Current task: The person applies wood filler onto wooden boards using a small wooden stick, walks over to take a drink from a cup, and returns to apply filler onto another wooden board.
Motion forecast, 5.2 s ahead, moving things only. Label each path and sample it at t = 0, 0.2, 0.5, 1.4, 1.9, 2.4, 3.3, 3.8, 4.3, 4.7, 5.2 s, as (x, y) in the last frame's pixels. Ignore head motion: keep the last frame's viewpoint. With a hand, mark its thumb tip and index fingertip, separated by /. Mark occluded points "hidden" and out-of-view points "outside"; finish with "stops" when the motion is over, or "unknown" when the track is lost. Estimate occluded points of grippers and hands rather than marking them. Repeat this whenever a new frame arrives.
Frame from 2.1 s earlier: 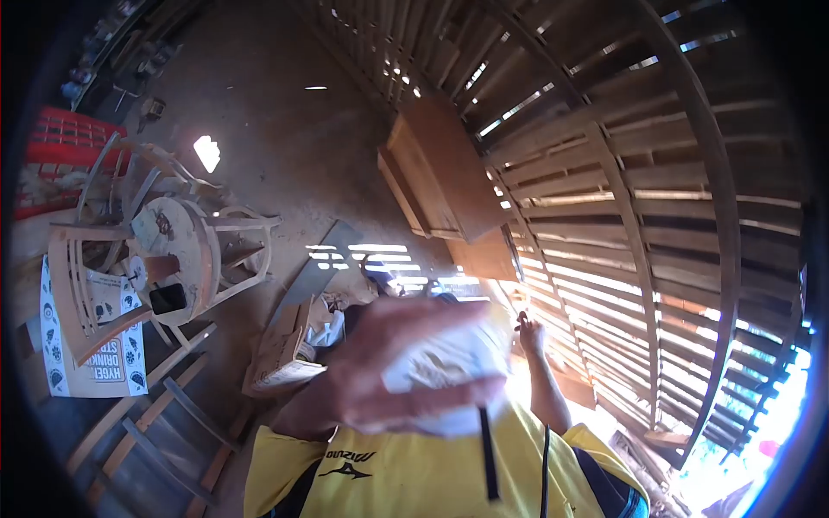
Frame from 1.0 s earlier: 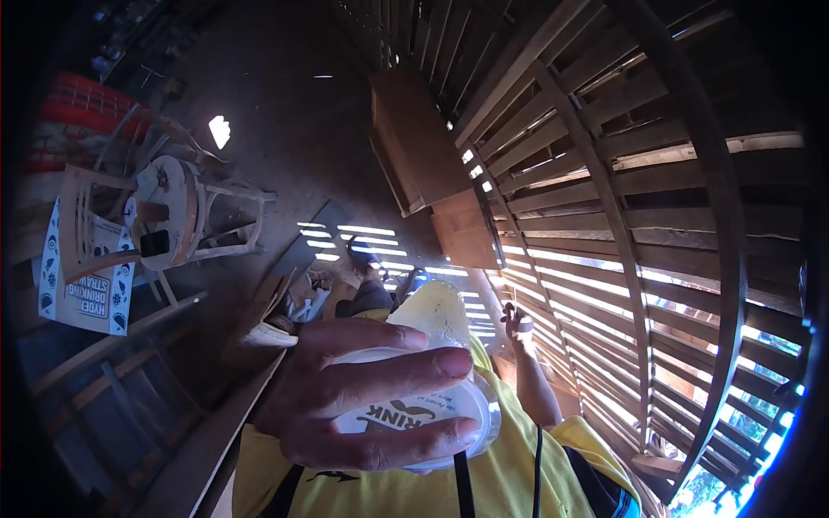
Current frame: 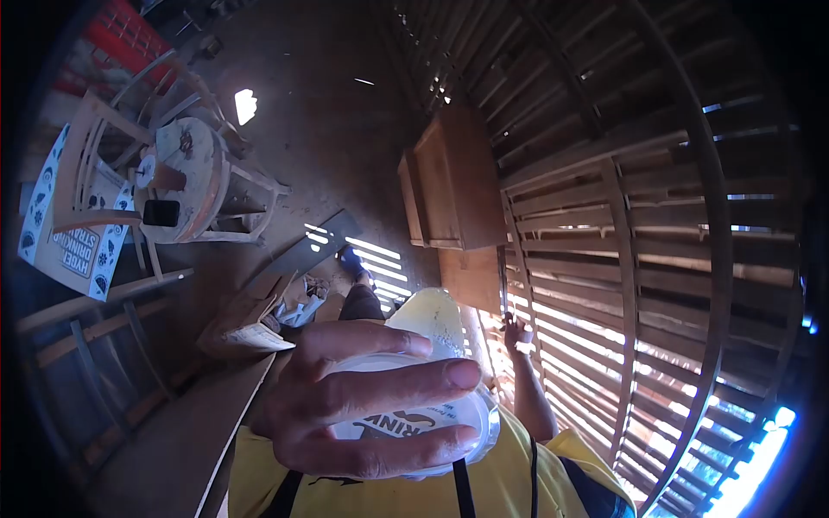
plastic cup of yellow drink with straw: (421, 382) (258, 328) (117, 288) (128, 68) (158, 108) (161, 140) (182, 100) hidden hidden hidden hidden
small flat wooden stick: (510, 315) (493, 283) (443, 220) (390, 80) (426, 73) (450, 80) (478, 267) (476, 329) (418, 359) (381, 393) (385, 434)
narrow wooden drawer with plain board front: (453, 181) (453, 181) (453, 181) (453, 181) (453, 181) (453, 181) (453, 181) (447, 193) (433, 197) (419, 193) (450, 265)
left hand: (453, 425)/(477, 447) (257, 384)/(200, 378) (88, 312)/(48, 296) (135, 55)/(120, 33) (159, 104)/(144, 94) (159, 148)/(140, 133) (404, 109)/(407, 115) (509, 181)/(510, 175) (496, 181)/(494, 174) (499, 202)/(478, 179) (530, 334)/(507, 306)
right hand: (507, 313)/(504, 320) (486, 286)/(485, 294) (435, 225)/(440, 236) (382, 85)/(389, 92) (418, 73)/(425, 85) (442, 84)/(441, 93) (472, 262)/(466, 272) (469, 321)/(457, 323) (420, 352)/(405, 350) (388, 388)/(377, 379) (391, 434)/(381, 425)

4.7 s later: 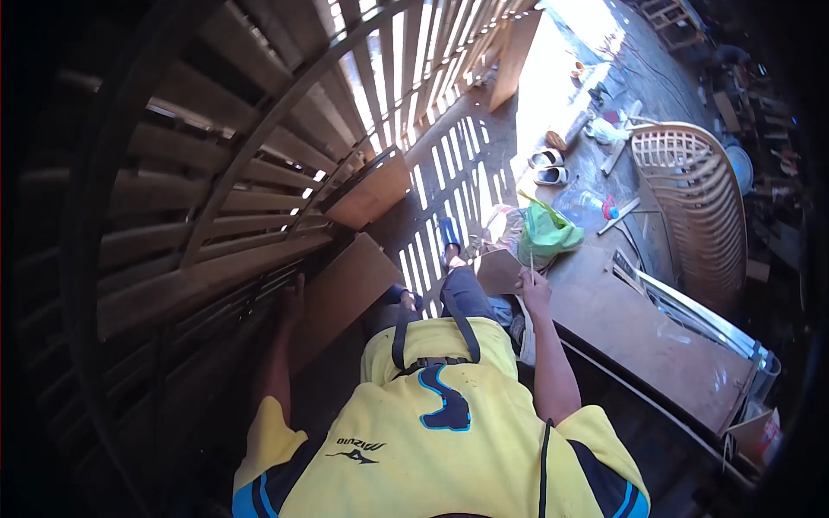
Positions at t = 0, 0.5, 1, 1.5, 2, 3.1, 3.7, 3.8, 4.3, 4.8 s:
small flat wooden stick: (532, 269) (572, 227) (610, 223) (628, 189) hidden (655, 95) (621, 64) (612, 51) (601, 26) (598, 62)
narrow wooden drawer with plain board front: (339, 298) (387, 247) (516, 132) (586, 80) (584, 32) (559, 31) (556, 42) (559, 42) (566, 37) (574, 35)
left hand: (301, 274)/(297, 295) (402, 183)/(387, 221) (554, 68)/(527, 94) (609, 34)/(590, 46) (602, 1)/(588, 13) (564, 11)/(558, 23) (555, 25)/(554, 35) (558, 27)/(557, 35) (560, 26)/(558, 30) (626, 56)/(626, 60)
right hand: (525, 267)/(520, 276) (570, 223)/(564, 235) (609, 215)/(599, 223) (625, 182)/(615, 191) (618, 181)/(610, 194) (653, 92)/(652, 99) (618, 63)/(617, 67) (609, 51)/(607, 54) (598, 27)/(596, 28) (601, 66)/(599, 64)

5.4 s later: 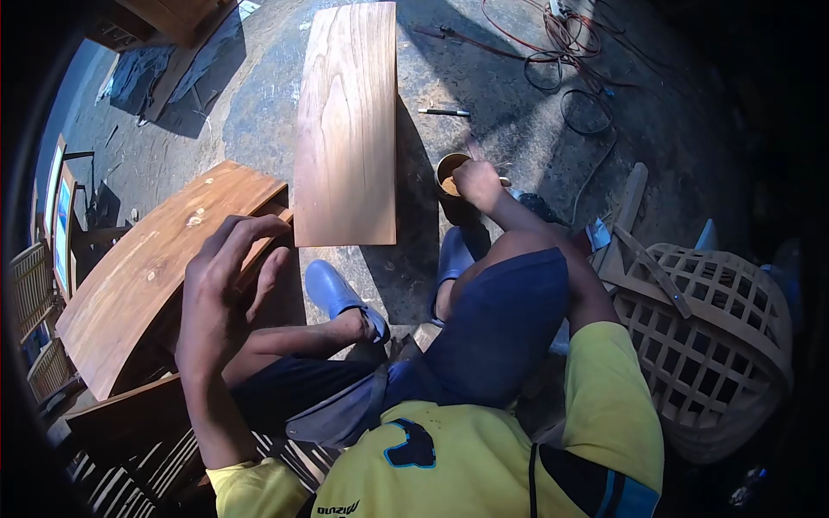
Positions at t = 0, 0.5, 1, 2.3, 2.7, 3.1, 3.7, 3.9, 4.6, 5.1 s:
small flat wooden stick: (499, 181) (473, 181) (461, 185) (387, 201) (381, 199) (384, 210) (317, 209) (322, 218) (379, 209) (387, 207)
left hand: (286, 268)/(282, 243) (252, 223)/(251, 201) (241, 257)/(237, 239) (300, 96)/(317, 125) (299, 96)/(319, 123) (299, 97)/(318, 118) stops
right hand: (464, 177)/(468, 180) (486, 184)/(483, 180) (476, 183)/(475, 180) (414, 220)/(402, 197) (415, 227)/(399, 202) (408, 231)/(400, 208) (354, 233)/(336, 213) (351, 233)/(335, 212) (414, 239)/(400, 212) (416, 229)/(407, 204)

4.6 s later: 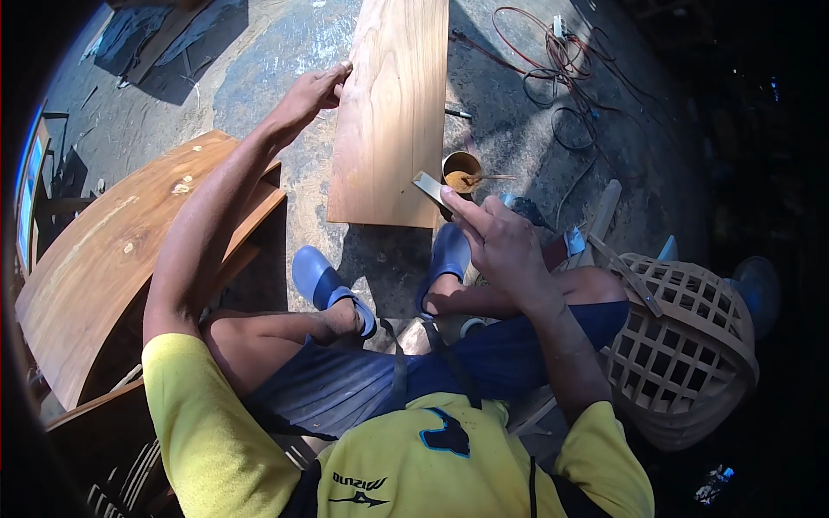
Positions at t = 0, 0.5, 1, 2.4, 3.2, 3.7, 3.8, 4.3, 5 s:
small flat wooden stick: (433, 190) (446, 189) (442, 205) (509, 169) (412, 82) (412, 85) (410, 84) (417, 89) (483, 87)
left hand: (347, 62)/(355, 94) (346, 63)/(350, 94) (347, 65)/(358, 87) (336, 69)/(354, 97) (341, 71)/(337, 108) (341, 70)/(338, 107) (341, 69)/(337, 108) (342, 70)/(335, 107) (309, 76)/(336, 99)
right hand: (465, 224)/(455, 196) (476, 214)/(465, 189) (484, 207)/(474, 186) (522, 183)/(512, 175) (445, 105)/(434, 88) (446, 106)/(428, 84) (446, 112)/(425, 88) (447, 102)/(436, 89) (492, 103)/(485, 82)

